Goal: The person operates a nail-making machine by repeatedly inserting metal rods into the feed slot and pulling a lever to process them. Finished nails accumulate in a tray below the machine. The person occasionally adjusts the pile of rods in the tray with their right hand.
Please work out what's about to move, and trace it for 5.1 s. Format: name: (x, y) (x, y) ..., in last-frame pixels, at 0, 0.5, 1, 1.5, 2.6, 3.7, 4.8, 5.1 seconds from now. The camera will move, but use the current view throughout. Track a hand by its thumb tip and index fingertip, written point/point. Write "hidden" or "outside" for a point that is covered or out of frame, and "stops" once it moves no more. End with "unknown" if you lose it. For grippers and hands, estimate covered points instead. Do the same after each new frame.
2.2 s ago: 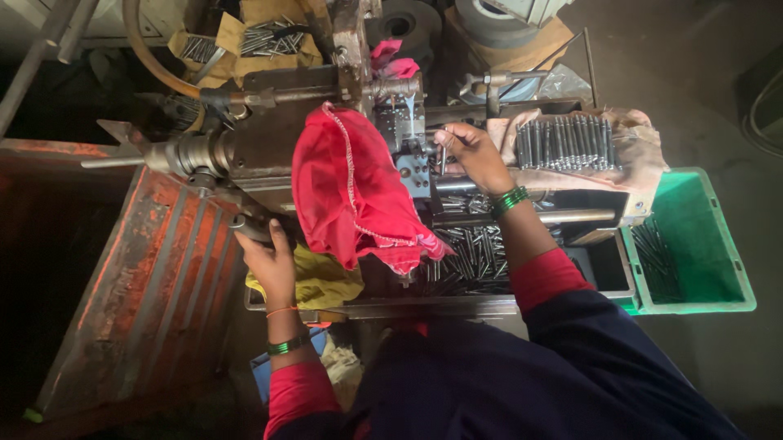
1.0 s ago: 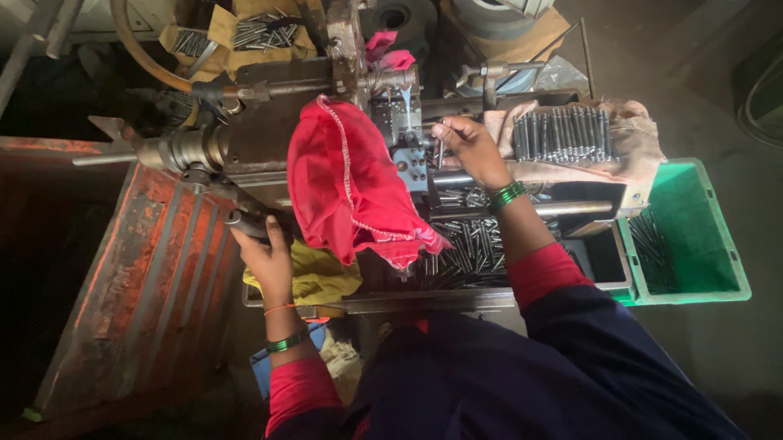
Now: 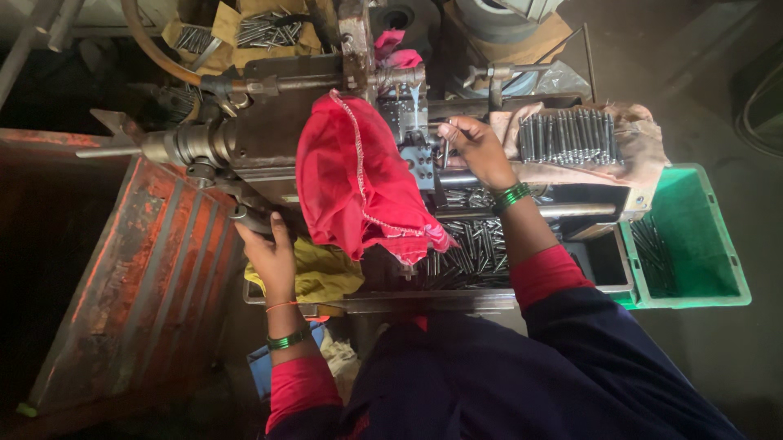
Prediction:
small metal rod: (445, 152) (445, 152) (446, 151) (446, 151) (427, 124) (441, 127) hidden hidden
right hand: (442, 126)/(437, 128) (441, 126)/(437, 128) (441, 126)/(436, 129) (440, 126)/(436, 130) (412, 132)/(414, 133) (452, 125)/(453, 125) (436, 135)/(415, 124) (442, 144)/(421, 127)

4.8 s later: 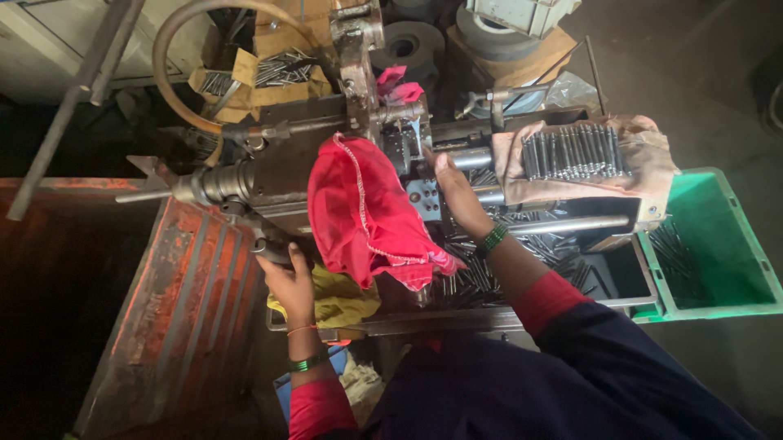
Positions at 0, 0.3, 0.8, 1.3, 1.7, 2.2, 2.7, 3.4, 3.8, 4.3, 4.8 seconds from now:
right hand: (442, 158)/(422, 149) (448, 167)/(428, 152) (449, 181)/(432, 156) (449, 185)/(433, 157) (450, 182)/(432, 156) (449, 183)/(432, 157) (450, 182)/(432, 159) (447, 185)/(443, 163) (523, 153)/(535, 130) (514, 153)/(524, 127) (521, 128)/(517, 123)

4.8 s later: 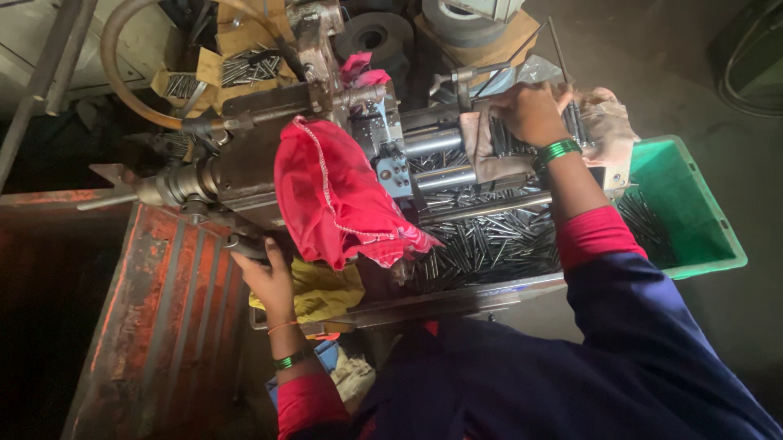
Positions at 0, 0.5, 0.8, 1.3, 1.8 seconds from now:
right hand: (490, 108)/(486, 104) (476, 104)/(485, 103) (491, 119)/(495, 106) (487, 146)/(485, 111) (491, 143)/(491, 112)

